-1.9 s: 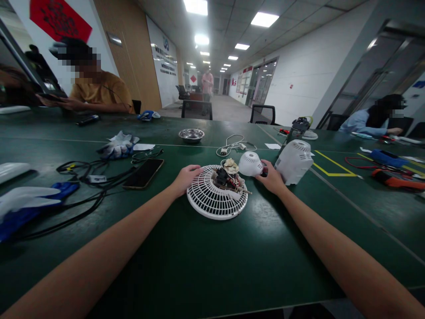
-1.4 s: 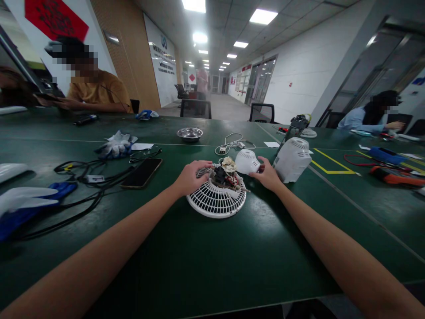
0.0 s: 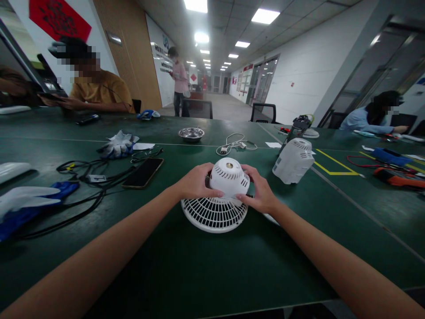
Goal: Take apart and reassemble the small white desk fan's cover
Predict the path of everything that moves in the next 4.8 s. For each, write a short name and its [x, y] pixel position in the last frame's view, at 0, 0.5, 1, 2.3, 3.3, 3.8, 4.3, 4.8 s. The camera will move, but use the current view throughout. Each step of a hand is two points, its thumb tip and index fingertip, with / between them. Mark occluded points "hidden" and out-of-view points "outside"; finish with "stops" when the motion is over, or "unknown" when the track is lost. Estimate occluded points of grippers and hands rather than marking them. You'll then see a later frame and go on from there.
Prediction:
white fan grille with motor: [214, 207] [215, 206] [214, 205] [214, 204] [219, 198] [220, 198] [218, 202] [217, 194]
left hand: [222, 194]/[223, 171] [221, 192]/[222, 175] [220, 192]/[223, 175] [218, 195]/[222, 174] [226, 199]/[222, 156] [231, 199]/[224, 157] [230, 191]/[229, 160] [205, 162]/[203, 154]

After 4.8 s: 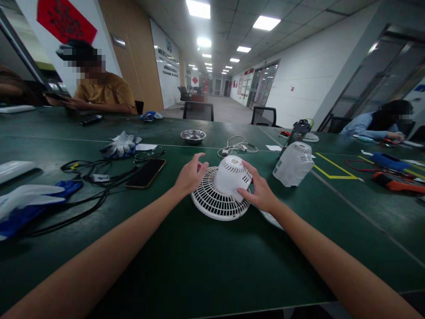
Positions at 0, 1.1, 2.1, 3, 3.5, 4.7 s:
white fan grille with motor: [219, 195] [230, 174] stops
white vented motor cover: [233, 176] [242, 178] [259, 168] [269, 171] [269, 171] [281, 174]
left hand: [208, 163]/[206, 156] [212, 169]/[213, 168] [215, 178]/[213, 179] stops
right hand: [238, 190]/[242, 161] [250, 176]/[242, 176] [255, 174]/[264, 159] [290, 168]/[310, 155] [287, 166]/[310, 163] [288, 162]/[313, 154]

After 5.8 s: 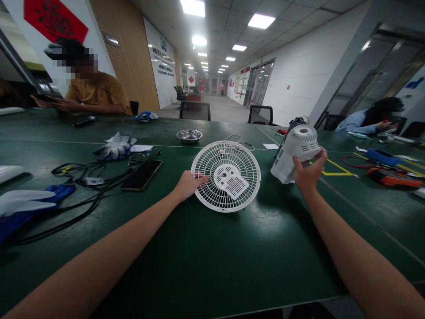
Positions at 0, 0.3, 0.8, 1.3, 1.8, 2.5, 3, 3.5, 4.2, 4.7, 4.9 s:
white fan grille with motor: [226, 176] [226, 176] [226, 176] [226, 176] [226, 176] [229, 171] [218, 189] [219, 191] stops
white vented motor cover: [305, 144] [271, 150] [255, 166] [254, 165] [254, 164] [254, 164] [254, 164] [252, 166] [251, 166] [235, 166] [231, 169]
left hand: [208, 177]/[207, 179] [209, 178]/[208, 178] [208, 177]/[207, 178] [209, 177]/[207, 178] [209, 178]/[207, 179] [203, 168]/[205, 170] [202, 170]/[209, 171] [204, 173]/[208, 173] [203, 171]/[203, 168] [204, 171]/[204, 166] [206, 173]/[206, 166]
right hand: [293, 157]/[320, 146] [269, 165]/[286, 150] [253, 176]/[262, 168] [252, 171]/[252, 169] [242, 176]/[237, 179] unknown

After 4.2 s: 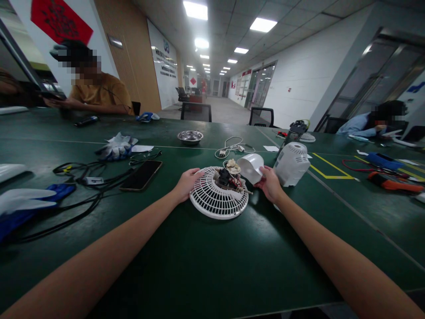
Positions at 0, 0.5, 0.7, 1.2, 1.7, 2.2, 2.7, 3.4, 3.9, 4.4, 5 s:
white fan grille with motor: [219, 192] [218, 194] [218, 195] [219, 199] [219, 208] [217, 211] [218, 210] [219, 199] stops
white vented motor cover: [251, 168] [235, 168] [231, 171] [230, 176] [233, 180] [231, 181] [231, 181] [230, 180] stops
left hand: [203, 172]/[203, 169] [204, 172]/[204, 168] [206, 175]/[206, 167] [220, 191]/[220, 171] [221, 196]/[220, 182] [221, 198]/[221, 182] [220, 193]/[219, 182] [216, 185]/[220, 170] [224, 202]/[221, 158] [224, 200]/[223, 163] [224, 202]/[224, 163]
right hand: [260, 167]/[262, 165] [242, 179]/[251, 162] [237, 185]/[246, 163] [237, 191]/[242, 165] [238, 194]/[242, 166] [234, 196]/[238, 168] [234, 196]/[237, 167] [237, 195]/[241, 166] [236, 200]/[238, 165] [237, 200]/[235, 168] [235, 201]/[235, 169]

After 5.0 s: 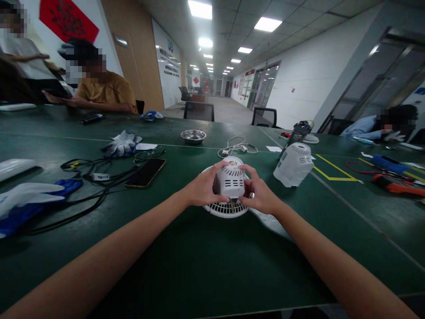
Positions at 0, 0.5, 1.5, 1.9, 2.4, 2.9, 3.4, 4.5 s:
white fan grille with motor: [225, 199] [224, 198] [223, 189] stops
left hand: [228, 201]/[228, 163] [228, 195]/[224, 157] [207, 170]/[206, 164] stops
right hand: [239, 199]/[238, 168] [234, 196]/[243, 163] [247, 187]/[249, 161] [250, 186]/[248, 165] stops

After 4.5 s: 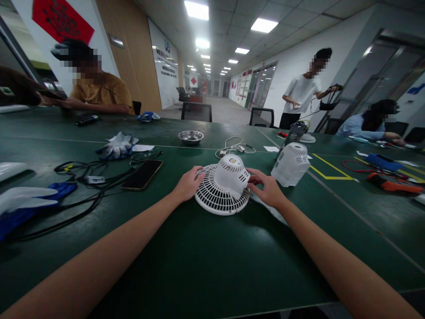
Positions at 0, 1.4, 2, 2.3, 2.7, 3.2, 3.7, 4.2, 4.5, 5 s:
white fan grille with motor: [221, 191] [223, 184] [225, 179] [226, 181] [223, 178] stops
white vented motor cover: [232, 175] [242, 166] [240, 180] [240, 181] [264, 168] [264, 175] [264, 175] [264, 175] hidden hidden
stack of white motor covers: [291, 165] [291, 165] [291, 165] [291, 165] [291, 165] [292, 163] [300, 149] [272, 156] [288, 154] [294, 159]
left hand: [204, 172]/[204, 167] [192, 161]/[202, 159] [209, 175]/[209, 174] [211, 176]/[209, 176] [208, 175]/[206, 175] stops
right hand: [249, 184]/[245, 169] [242, 181]/[250, 163] [243, 179]/[238, 182] [243, 178]/[238, 174] [259, 176]/[268, 160] [286, 170]/[309, 156] [284, 163]/[305, 161] [261, 169]/[279, 163] [277, 166]/[297, 160] [289, 163]/[311, 157]

